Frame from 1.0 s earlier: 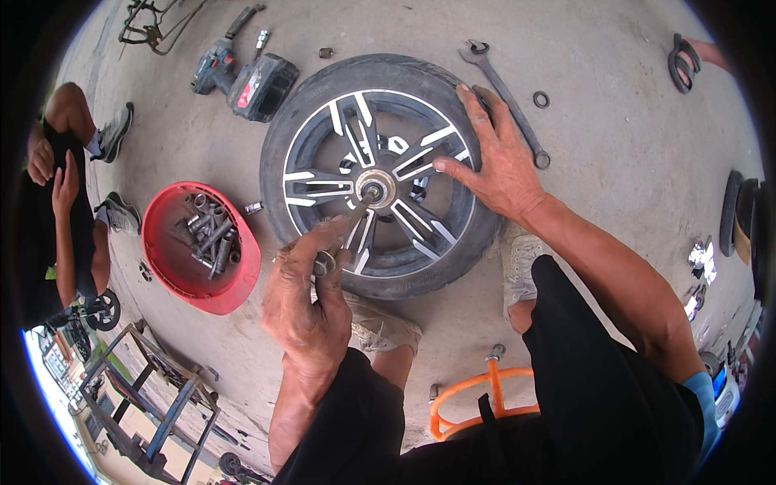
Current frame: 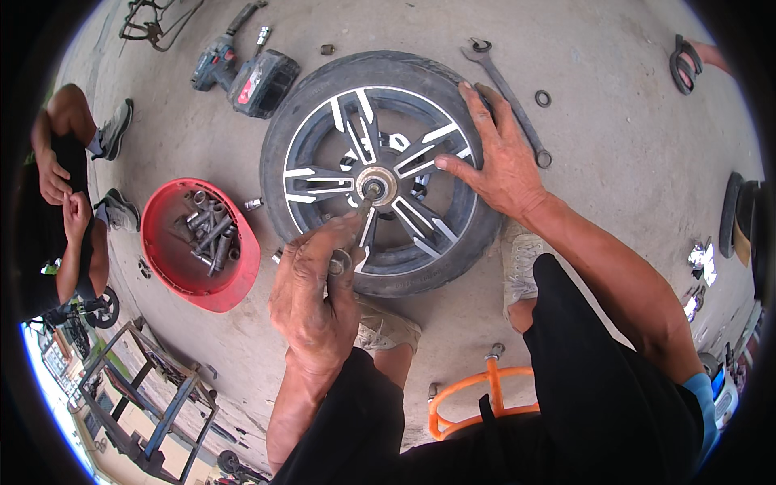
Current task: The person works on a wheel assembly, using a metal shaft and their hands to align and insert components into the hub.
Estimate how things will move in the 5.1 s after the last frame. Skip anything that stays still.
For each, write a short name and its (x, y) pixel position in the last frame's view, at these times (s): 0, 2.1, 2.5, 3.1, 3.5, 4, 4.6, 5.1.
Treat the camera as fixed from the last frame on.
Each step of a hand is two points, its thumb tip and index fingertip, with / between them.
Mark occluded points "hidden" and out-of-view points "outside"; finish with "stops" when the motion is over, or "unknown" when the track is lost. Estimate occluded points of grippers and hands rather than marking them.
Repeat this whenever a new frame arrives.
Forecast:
long metal axle shaft: (356, 221) (343, 221) (340, 221) (340, 222) (343, 223) (326, 234) (346, 227) (343, 223)
right hand: (437, 162)/(466, 84) (370, 232)/(338, 211) (370, 232)/(335, 212) (370, 230)/(335, 214) (372, 234)/(339, 218) (375, 245)/(324, 244) (377, 239)/(341, 219) (374, 234)/(337, 213)

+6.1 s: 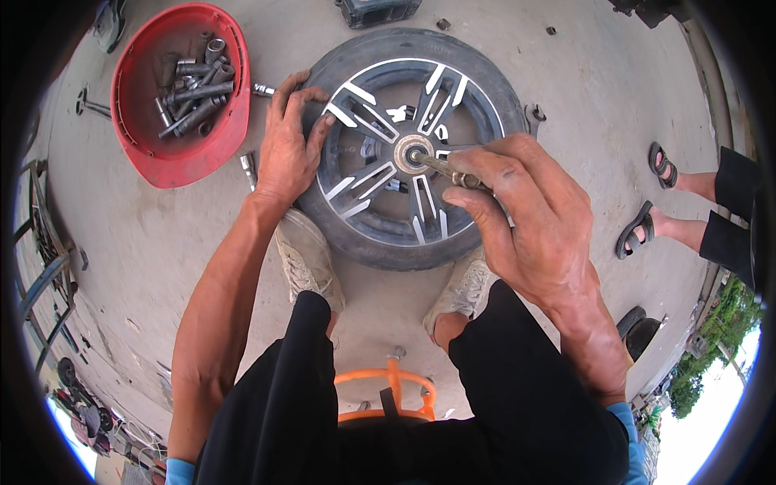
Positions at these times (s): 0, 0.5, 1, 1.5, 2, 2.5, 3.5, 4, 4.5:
long metal axle shaft: (446, 169) (529, 166) (533, 193) (533, 200) (526, 202) (545, 203) (538, 202) (510, 174) (473, 172)
screwdriver bit with chrome socket: (267, 91) (267, 91) (267, 91) (267, 91) (268, 96) (386, 139) (378, 158) (374, 168) (286, 118)
left hand: (329, 119)/(322, 94) (329, 115)/(322, 92) (212, 114)/(212, 91) (180, 143)/(178, 119) (255, 90)/(260, 84) (353, 144)/(371, 113) (391, 176)/(417, 151) (346, 187)/(365, 153) (264, 139)/(264, 108)
right hand: (459, 195)/(464, 156) (539, 179)/(571, 153) (576, 219)/(589, 198) (572, 226)/(584, 207) (561, 226)/(576, 208) (563, 223)/(583, 206) (551, 230)/(578, 201) (510, 198)/(536, 164) (460, 208)/(489, 162)

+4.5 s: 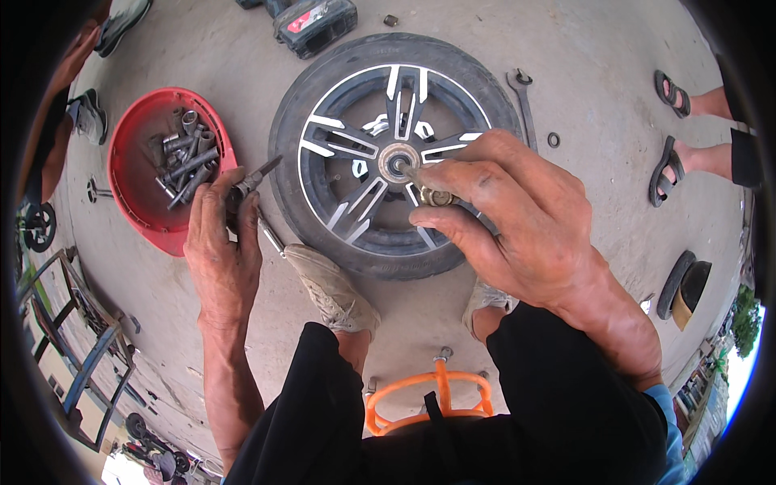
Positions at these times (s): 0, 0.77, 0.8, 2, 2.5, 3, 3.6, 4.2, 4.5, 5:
long metal axle shaft: (421, 183) (408, 186) (405, 185) (396, 178) (397, 182) (397, 179) (396, 180) (398, 180) (397, 179) (403, 179)
left hand: (245, 200)/(235, 173) (354, 231)/(330, 172) (378, 237)/(360, 170) (383, 201)/(381, 172) (384, 207)/(382, 175) (386, 203)/(384, 170) (383, 202)/(386, 171) (385, 204)/(390, 171) (383, 205)/(392, 168) (391, 205)/(397, 167)
right hand: (424, 222)/(429, 169) (415, 224)/(425, 190) (419, 223)/(425, 189) (460, 139)/(500, 88) (459, 140)/(501, 89) (460, 140)/(501, 89) (459, 140)/(501, 89) (461, 140)/(502, 89) stops

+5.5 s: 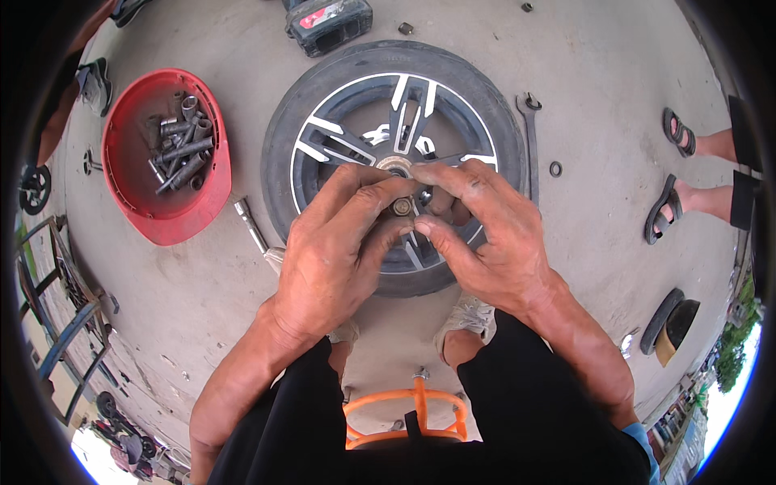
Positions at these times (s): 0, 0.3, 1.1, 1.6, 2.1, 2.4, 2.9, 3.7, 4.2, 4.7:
left hand: (391, 226)/(401, 185) (365, 228)/(372, 194) (327, 150)/(316, 105) unknown
right hand: (417, 230)/(422, 163) (409, 221)/(409, 180) (418, 216)/(422, 182) (419, 218)/(422, 187) (421, 214)/(426, 182) (419, 219)/(425, 185) (418, 215)/(421, 180) stops

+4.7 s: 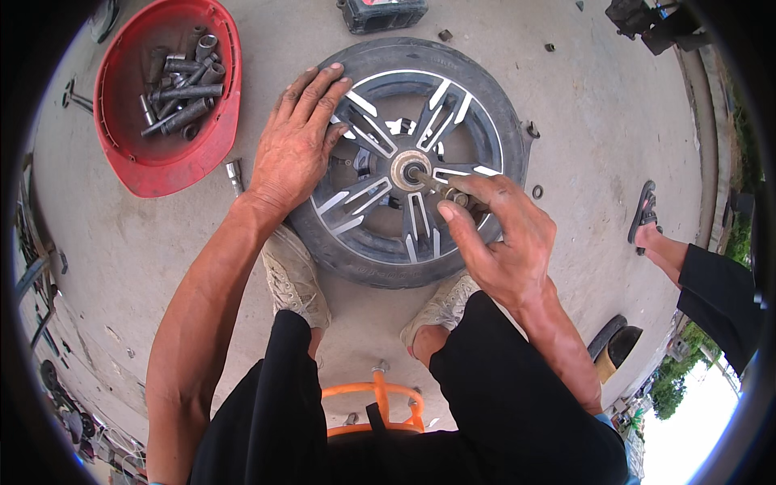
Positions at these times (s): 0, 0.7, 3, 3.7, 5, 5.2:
right hand: (444, 210)/(459, 179) (441, 211)/(454, 181) (447, 224)/(467, 197) (450, 218)/(472, 192) (439, 217)/(456, 191) (434, 222)/(454, 193)

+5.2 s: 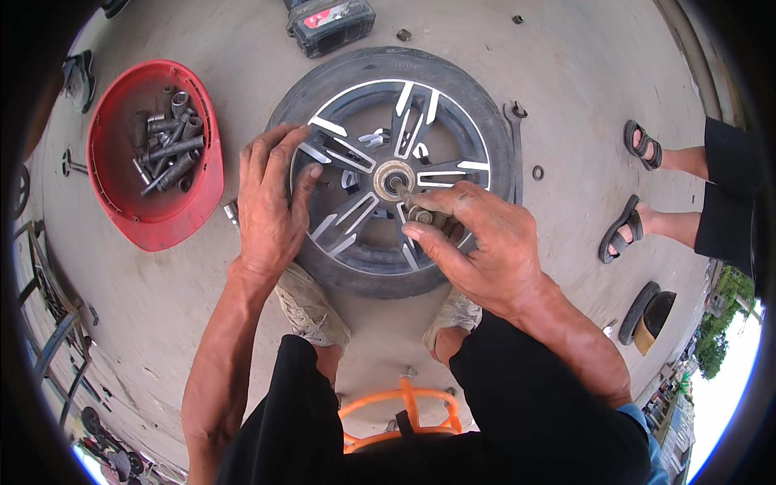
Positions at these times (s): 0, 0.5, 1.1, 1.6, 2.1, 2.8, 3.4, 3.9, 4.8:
left hand: (318, 174)/(309, 130) (397, 245)/(409, 207) (392, 230)/(401, 196) (382, 227)/(389, 192) stops
right hand: (413, 232)/(426, 200) (466, 191)/(474, 155) (457, 139)/(485, 97) stops

